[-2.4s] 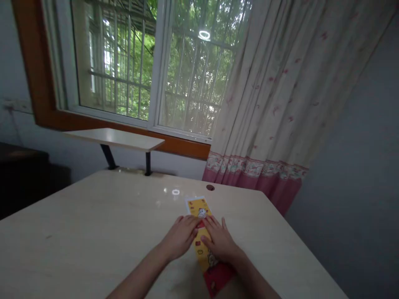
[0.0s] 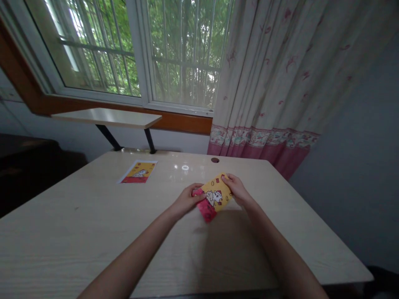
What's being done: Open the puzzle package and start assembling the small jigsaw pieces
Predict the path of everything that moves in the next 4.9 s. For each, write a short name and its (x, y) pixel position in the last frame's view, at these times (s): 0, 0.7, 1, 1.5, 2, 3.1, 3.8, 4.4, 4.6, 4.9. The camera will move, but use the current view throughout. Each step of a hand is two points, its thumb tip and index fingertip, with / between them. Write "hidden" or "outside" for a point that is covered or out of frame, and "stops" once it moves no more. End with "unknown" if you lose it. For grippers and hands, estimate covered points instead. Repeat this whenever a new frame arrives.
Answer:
yellow and red jigsaw puzzle: (213, 197) (206, 190) (207, 194) (208, 196) (205, 199) (204, 195) (206, 198) (205, 195) stops
left hand: (207, 195)/(207, 188) (199, 188)/(197, 179) (199, 187)/(205, 183) (201, 192)/(205, 188) (203, 190)/(207, 187) (204, 196)/(205, 190) (209, 200)/(206, 193) (206, 196)/(204, 189) (204, 193)/(202, 185) (203, 193)/(201, 187)
right hand: (221, 177)/(221, 179) (219, 180)/(215, 179) (216, 184)/(213, 183) (221, 183)/(217, 180) (206, 190)/(209, 183) (213, 185)/(215, 186) (211, 186)/(210, 188) (212, 186)/(211, 185) stops

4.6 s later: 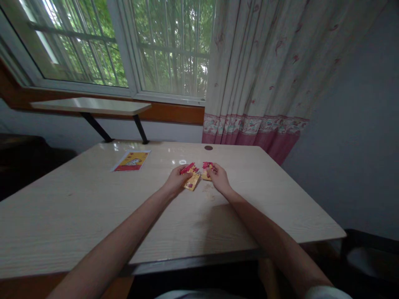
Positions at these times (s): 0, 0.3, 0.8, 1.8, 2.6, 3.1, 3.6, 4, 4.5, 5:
right hand: (206, 168)/(205, 167) (206, 168)/(205, 168) (198, 175)/(198, 173) (201, 172)/(201, 172) (202, 169)/(202, 171) (203, 168)/(199, 169) (200, 170)/(203, 171) (202, 170)/(201, 168) (198, 170)/(196, 172) (200, 169)/(198, 167)

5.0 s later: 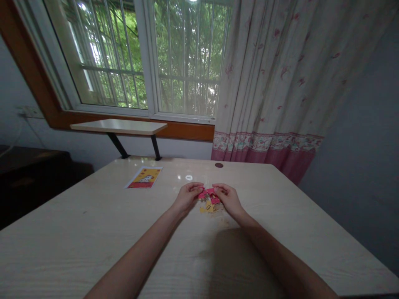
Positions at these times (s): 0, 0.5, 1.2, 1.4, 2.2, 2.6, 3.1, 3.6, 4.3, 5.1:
yellow and red jigsaw puzzle: (210, 200) (211, 201) (208, 207) (207, 210) (212, 204) stops
red jigsaw piece: hidden hidden (197, 188) (190, 199) hidden hidden hidden hidden hidden (191, 199)
left hand: (206, 189)/(204, 186) (211, 194)/(209, 191) (199, 190)/(199, 190) (191, 193)/(191, 195) (207, 203)/(207, 203) (209, 197)/(208, 198) (210, 197)/(209, 197) (208, 193)/(208, 192) (207, 194)/(206, 191) (201, 189)/(201, 187)
right hand: (214, 189)/(212, 187) (211, 192)/(212, 190) (207, 205)/(205, 199) (202, 229)/(199, 218) (212, 196)/(210, 198) (213, 194)/(211, 198) (213, 193)/(212, 198) (214, 194)/(212, 197) (211, 196)/(210, 192) (213, 195)/(213, 191)

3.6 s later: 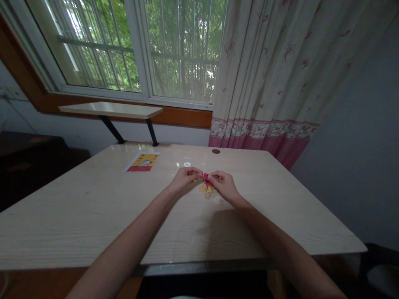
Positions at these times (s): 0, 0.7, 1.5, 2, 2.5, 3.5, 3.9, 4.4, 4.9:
red jigsaw piece: hidden (201, 174) (197, 171) (182, 178) stops
left hand: (204, 175)/(203, 174) (203, 176)/(202, 174) (197, 172)/(197, 170) (182, 174)/(182, 172) (208, 177)/(206, 176) (207, 175)/(205, 175) (209, 177)/(206, 175) (209, 177)/(207, 173) (182, 168)/(180, 166)

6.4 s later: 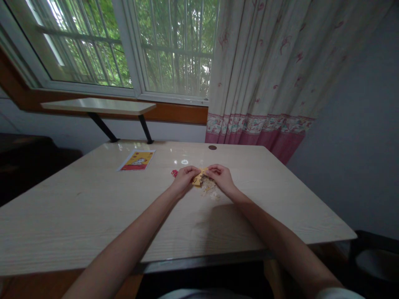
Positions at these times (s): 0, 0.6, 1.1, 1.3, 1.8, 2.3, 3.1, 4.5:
yellow jigsaw piece: hidden hidden hidden hidden hidden hidden (202, 173) (169, 172)
left hand: (202, 171)/(199, 173) (206, 176)/(203, 174) (204, 176)/(203, 172) (202, 176)/(201, 172) (202, 175)/(200, 169) (200, 171)/(196, 169) (202, 171)/(199, 170) (168, 170)/(169, 170)
right hand: (206, 172)/(207, 170) (205, 172)/(206, 170) (205, 172)/(206, 170) (206, 172)/(206, 169) (205, 173)/(206, 171) (207, 170)/(209, 169) (203, 175)/(204, 171) (189, 207)/(189, 195)

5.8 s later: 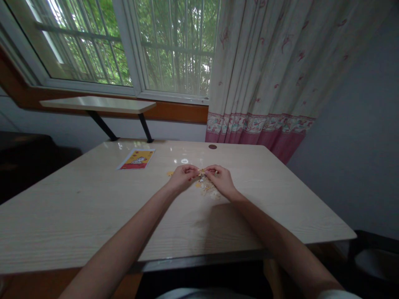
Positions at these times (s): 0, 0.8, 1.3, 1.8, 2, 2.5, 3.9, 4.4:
left hand: (201, 172)/(199, 172) (181, 175)/(182, 176) (195, 176)/(200, 177) (204, 174)/(201, 172) (194, 171)/(195, 171) (189, 169)/(192, 169) (202, 170)/(199, 169) (204, 171)/(201, 170)
right hand: (206, 172)/(205, 171) (205, 180)/(204, 178) (207, 175)/(205, 175) (205, 172)/(203, 172) (212, 177)/(210, 176) (214, 178)/(213, 179) (205, 174)/(205, 170) (206, 174)/(205, 172)

